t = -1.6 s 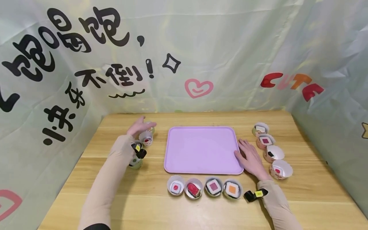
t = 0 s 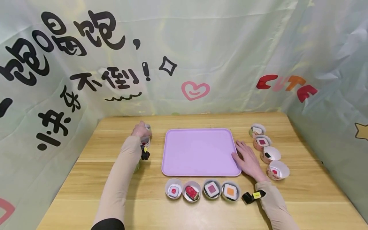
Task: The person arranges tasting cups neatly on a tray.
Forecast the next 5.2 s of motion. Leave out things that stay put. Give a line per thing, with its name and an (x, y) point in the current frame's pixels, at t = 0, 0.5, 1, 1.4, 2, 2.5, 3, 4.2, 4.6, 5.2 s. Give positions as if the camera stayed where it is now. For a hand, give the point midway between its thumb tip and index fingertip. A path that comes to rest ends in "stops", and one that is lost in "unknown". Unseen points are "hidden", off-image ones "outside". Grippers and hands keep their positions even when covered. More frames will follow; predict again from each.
tasting cup with orange-centered sushi: (145, 128) (143, 126) (143, 123) (145, 120) (156, 120) (163, 123) (169, 127) (174, 133) stops
left hand: (150, 131) (147, 125) (148, 121) (151, 118) (162, 120) (169, 123) (175, 128) (179, 134) stops

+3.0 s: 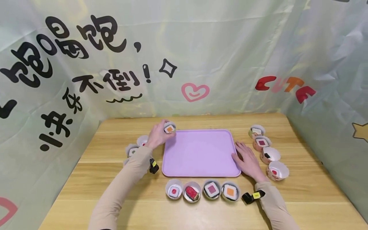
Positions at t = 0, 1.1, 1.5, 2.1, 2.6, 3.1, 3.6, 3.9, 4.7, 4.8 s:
tasting cup with orange-centered sushi: (170, 128) (174, 134) stops
left hand: (175, 129) (179, 135) (180, 135) (179, 135) (179, 134) (179, 134) (179, 134) (178, 135) (175, 134) (174, 134)

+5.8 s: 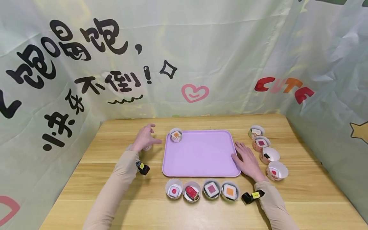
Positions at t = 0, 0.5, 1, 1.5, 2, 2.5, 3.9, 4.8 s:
tasting cup with red-centered sushi: (145, 145) (145, 145) (145, 143) (144, 143) (145, 142) (145, 140) (147, 126) (163, 127)
left hand: (161, 134) (153, 136) (151, 141) (150, 143) (149, 145) (149, 140) (154, 126) (169, 128)

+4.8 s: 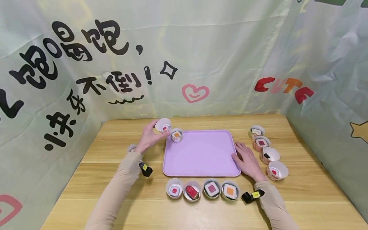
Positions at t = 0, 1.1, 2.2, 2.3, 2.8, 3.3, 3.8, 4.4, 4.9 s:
tasting cup with red-centered sushi: (163, 127) (182, 127) (190, 136) stops
left hand: (170, 128) (188, 129) (193, 135) (193, 135) (194, 134) (194, 134) (193, 134) (193, 132) (191, 131)

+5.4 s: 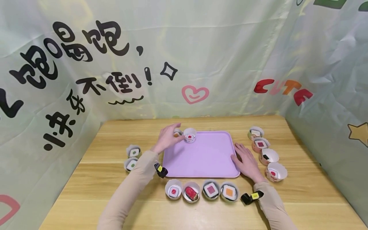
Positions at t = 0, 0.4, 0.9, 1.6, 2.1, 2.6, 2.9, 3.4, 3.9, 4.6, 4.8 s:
left hand: (186, 130) (179, 130) (165, 130) (147, 135) (144, 141) (143, 144) (143, 146) (142, 148) (142, 150) stops

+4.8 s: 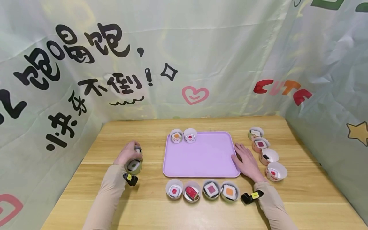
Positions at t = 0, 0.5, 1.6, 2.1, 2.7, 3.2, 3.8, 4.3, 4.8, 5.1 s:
tasting cup with green-centered sushi: (135, 152) (134, 149) (135, 138) (138, 136) (145, 137) (154, 141) (167, 144) (177, 145) (186, 147) (194, 148)
left hand: (142, 153) (141, 151) (139, 138) (144, 135) (152, 137) (163, 140) (175, 143) (187, 145) (195, 148) (201, 150)

